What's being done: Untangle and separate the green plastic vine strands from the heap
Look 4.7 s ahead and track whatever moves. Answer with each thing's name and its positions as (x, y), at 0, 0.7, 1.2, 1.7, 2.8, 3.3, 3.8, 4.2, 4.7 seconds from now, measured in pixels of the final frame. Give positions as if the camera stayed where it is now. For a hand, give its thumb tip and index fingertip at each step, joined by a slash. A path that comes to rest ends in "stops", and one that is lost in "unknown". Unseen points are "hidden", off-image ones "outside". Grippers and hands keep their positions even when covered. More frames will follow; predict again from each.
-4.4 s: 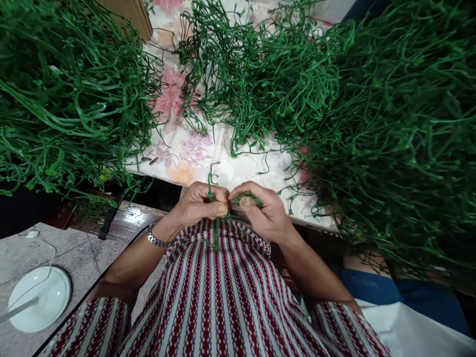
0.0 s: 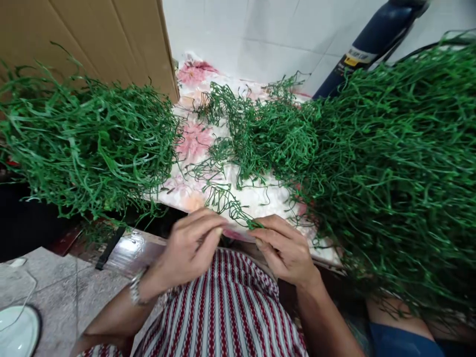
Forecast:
bunch of green plastic vine strands: (237, 212) (248, 233) (256, 231) (255, 234) (250, 233) (251, 237) (249, 241) stops
right hand: (260, 238)/(248, 234) (268, 240)/(266, 228) (268, 236)/(274, 220) (275, 233)/(274, 226) (261, 233)/(259, 231) (247, 246)/(247, 231) (249, 245)/(249, 243) (245, 246)/(249, 246) (246, 244)/(250, 246)

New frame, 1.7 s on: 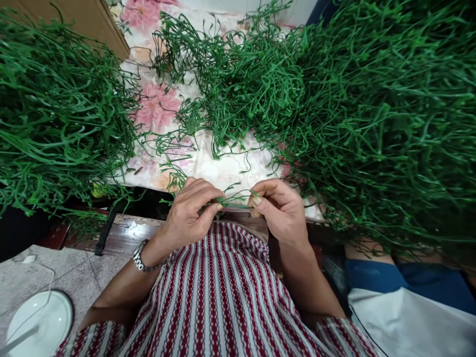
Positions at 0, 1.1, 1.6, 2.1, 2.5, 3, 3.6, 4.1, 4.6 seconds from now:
bunch of green plastic vine strands: (229, 201) (222, 201) (224, 205) (224, 209) (224, 208) (224, 209) (223, 236) (211, 247) (219, 201)
left hand: (222, 202)/(227, 201) (213, 200)/(222, 192) (217, 205)/(220, 210) (218, 209)/(220, 213) (213, 209)/(217, 216) (214, 208)/(214, 215) (213, 226)/(202, 242) (217, 233)/(215, 253) (216, 193)/(222, 194)
right hand: (251, 197)/(251, 189) (236, 199)/(233, 197) (220, 215)/(218, 199) (224, 213)/(225, 211) (219, 215)/(226, 214) (223, 212)/(228, 214) (224, 241)/(239, 244) (228, 255)/(230, 259) (289, 188)/(269, 180)

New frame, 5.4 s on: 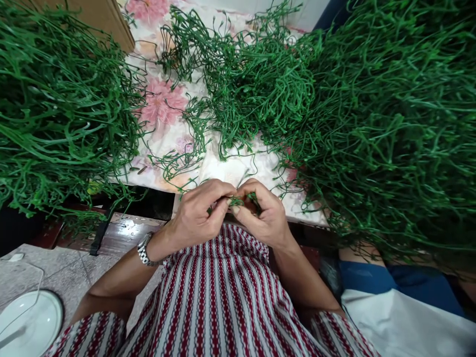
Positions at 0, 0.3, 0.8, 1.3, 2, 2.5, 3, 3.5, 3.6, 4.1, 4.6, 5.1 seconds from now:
bunch of green plastic vine strands: (233, 201) (230, 208) (230, 207) (231, 205) (231, 203) (228, 217) (231, 198) (231, 205) (231, 206) (219, 219) (220, 224) (215, 209)
left hand: (226, 199)/(237, 196) (227, 206)/(234, 209) (223, 205)/(229, 211) (228, 208)/(232, 207) (218, 201)/(221, 210) (221, 209)/(224, 218) (222, 196)/(228, 199) (217, 203)/(223, 209) (217, 205)/(218, 213) (223, 212)/(213, 219) (216, 216)/(204, 225) (223, 200)/(215, 209)
right hand: (234, 206)/(237, 199) (230, 211)/(234, 206) (229, 212)/(233, 204) (236, 204)/(235, 205) (233, 205)/(229, 204) (237, 218)/(237, 223) (226, 202)/(224, 194) (230, 204)/(227, 200) (231, 206)/(227, 205) (224, 217)/(222, 216) (224, 220)/(224, 227) (241, 199)/(238, 206)

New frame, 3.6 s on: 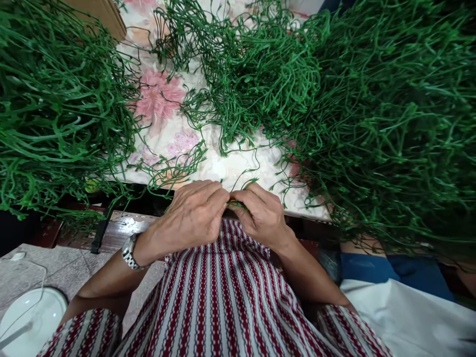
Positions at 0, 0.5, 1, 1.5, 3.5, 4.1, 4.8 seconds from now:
bunch of green plastic vine strands: (234, 203) (221, 217) (223, 222) (218, 207) (219, 182) (232, 193) (237, 196)
left hand: (219, 203)/(220, 211) (226, 210)/(216, 218) (219, 214)/(207, 223) (226, 198)/(217, 207) (229, 159)/(231, 165) (224, 189)/(238, 184) (230, 192)/(232, 198)
right hand: (233, 203)/(230, 202) (227, 215)/(225, 214) (226, 218)/(226, 224) (245, 196)/(241, 203) (282, 178)/(273, 163) (246, 184)/(237, 190) (236, 198)/(238, 195)

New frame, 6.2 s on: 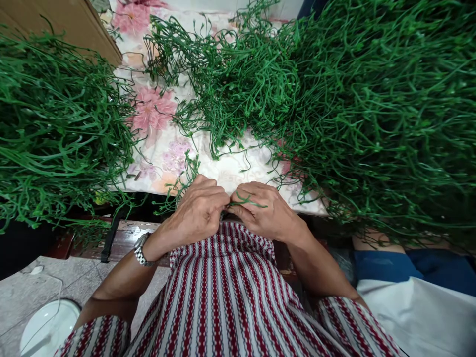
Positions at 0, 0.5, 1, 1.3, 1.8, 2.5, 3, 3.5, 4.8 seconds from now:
bunch of green plastic vine strands: (231, 205) (229, 231) (225, 235) (222, 235) (222, 212) (221, 220) (221, 208) (220, 203) (231, 222)
left hand: (217, 202)/(218, 215) (223, 219)/(215, 238) (219, 221)/(209, 241) (216, 226)/(209, 244) (218, 212)/(213, 222) (223, 219)/(224, 226) (221, 209)/(221, 217) (214, 201)/(210, 215) (221, 213)/(215, 228)
right hand: (230, 205)/(237, 210) (229, 231)/(235, 233) (226, 232)/(236, 238) (223, 235)/(234, 240) (225, 217)/(231, 217) (224, 219)/(235, 224) (230, 202)/(227, 210) (260, 177)/(254, 179) (229, 218)/(241, 229)

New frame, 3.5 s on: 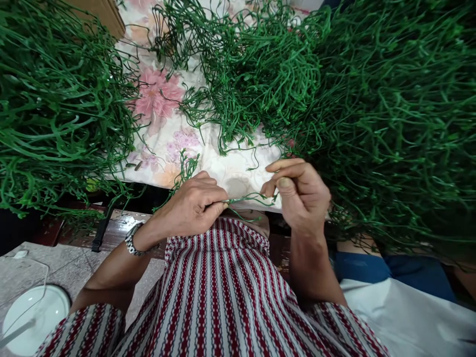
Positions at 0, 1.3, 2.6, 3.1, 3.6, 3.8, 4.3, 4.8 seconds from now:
bunch of green plastic vine strands: (229, 202) (240, 223) (209, 198) (217, 196) (227, 194) (227, 196) stops
left hand: (223, 200)/(218, 215) (230, 213)/(223, 229) (211, 175)/(222, 177) (215, 193)/(215, 197) (219, 192)/(222, 196) (220, 193)/(224, 195) (228, 197)/(223, 207) (229, 201)/(214, 211)
right hand: (275, 179)/(269, 180) (239, 220)/(249, 231) (224, 198)/(225, 202) (226, 199)/(227, 197) (226, 197)/(226, 196) (227, 201)/(233, 202) (230, 200)/(232, 201) (229, 207)/(235, 214)

